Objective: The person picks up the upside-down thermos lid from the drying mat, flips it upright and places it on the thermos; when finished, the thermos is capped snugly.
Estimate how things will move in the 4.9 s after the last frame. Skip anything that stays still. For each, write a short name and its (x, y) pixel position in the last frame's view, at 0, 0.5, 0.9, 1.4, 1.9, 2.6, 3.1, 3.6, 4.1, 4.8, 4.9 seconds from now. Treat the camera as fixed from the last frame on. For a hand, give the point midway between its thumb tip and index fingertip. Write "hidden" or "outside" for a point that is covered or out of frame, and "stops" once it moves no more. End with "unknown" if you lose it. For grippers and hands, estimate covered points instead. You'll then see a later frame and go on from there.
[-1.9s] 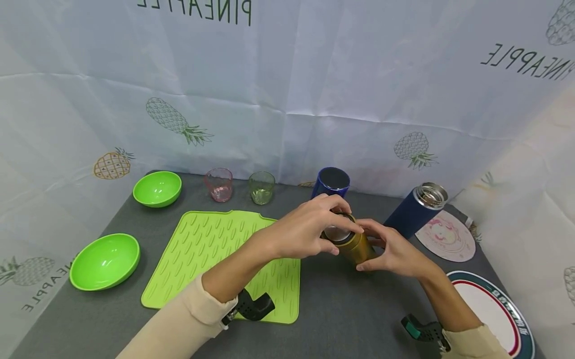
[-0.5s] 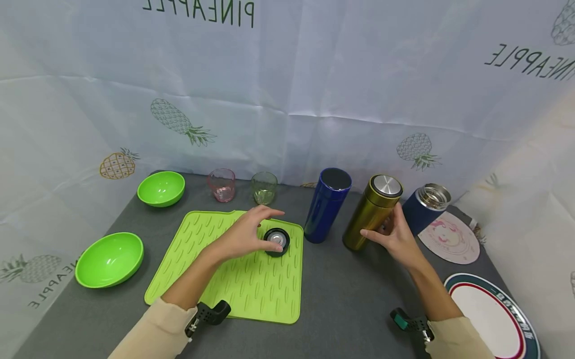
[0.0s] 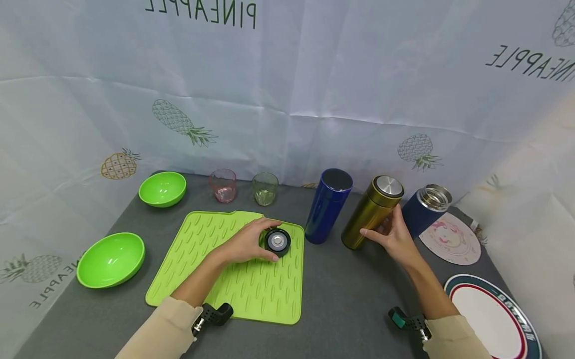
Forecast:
navy thermos lid with black top: (278, 241) (277, 241) (278, 241) (282, 229) (304, 223) (316, 235) (320, 233) stops
left hand: (280, 243) (281, 245) (281, 244) (287, 231) (306, 227) (320, 239) (317, 228) (314, 231) (314, 230) (320, 239) (321, 241)
right hand: (373, 213) (373, 214) (376, 217) (402, 219) (372, 227) (329, 243) (332, 243) (336, 234) (332, 237) (335, 241) (334, 242)

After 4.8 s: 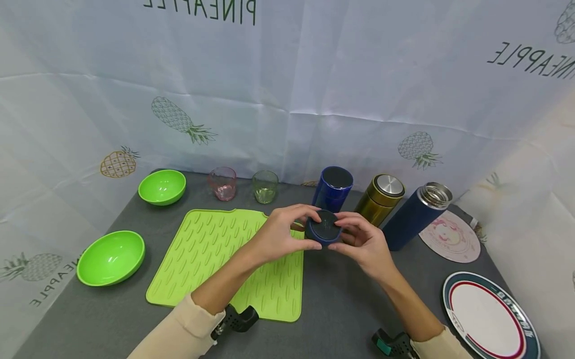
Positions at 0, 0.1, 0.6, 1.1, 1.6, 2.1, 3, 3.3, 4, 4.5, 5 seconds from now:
matte navy thermos body: (414, 216) (414, 216) (414, 216) (414, 216) (413, 216) (412, 219) (411, 246) (408, 253) (401, 255) (397, 254) (396, 254)
navy thermos lid with black top: (324, 227) (323, 229) (314, 231) (309, 232) (309, 232) (314, 231) (387, 219) (399, 219) (393, 229) (383, 230) (377, 231)
left hand: (320, 238) (321, 239) (314, 241) (308, 242) (308, 242) (313, 242) (388, 229) (401, 230) (395, 239) (384, 240) (385, 234)
right hand: (335, 239) (334, 240) (356, 237) (449, 216) (428, 217) (419, 220) (417, 245) (413, 250) (404, 251) (402, 252) (397, 252)

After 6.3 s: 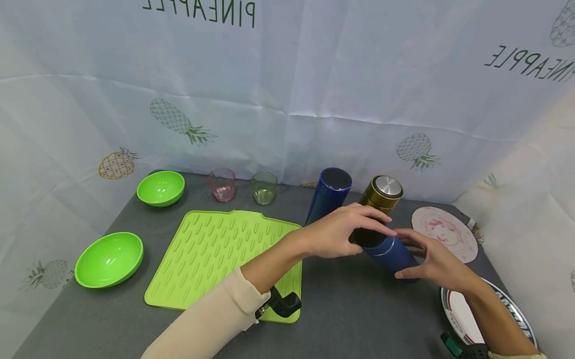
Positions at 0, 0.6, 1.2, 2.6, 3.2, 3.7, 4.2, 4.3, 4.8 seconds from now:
matte navy thermos body: (394, 256) (397, 255) (394, 256) (397, 257) (398, 257) (397, 258) (396, 259) (397, 259) (410, 243)
navy thermos lid with black top: (373, 237) (375, 234) (375, 237) (377, 237) (379, 239) (379, 241) (376, 242) (377, 241) (420, 217)
left hand: (383, 245) (392, 244) (389, 247) (390, 248) (391, 253) (391, 255) (389, 258) (389, 255) (372, 251)
right hand: (396, 254) (397, 254) (397, 254) (397, 255) (396, 257) (396, 259) (396, 259) (396, 258) (416, 242)

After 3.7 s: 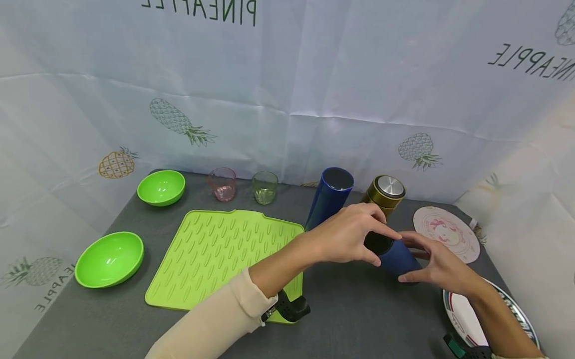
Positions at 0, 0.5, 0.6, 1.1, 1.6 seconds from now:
matte navy thermos body: (399, 258) (398, 260) (399, 259) (412, 243) (413, 223)
navy thermos lid with black top: (381, 241) (378, 243) (379, 241) (422, 217) (434, 196)
left hand: (393, 256) (391, 259) (391, 256) (374, 252) (322, 256)
right hand: (398, 259) (397, 259) (398, 258) (418, 243) (421, 221)

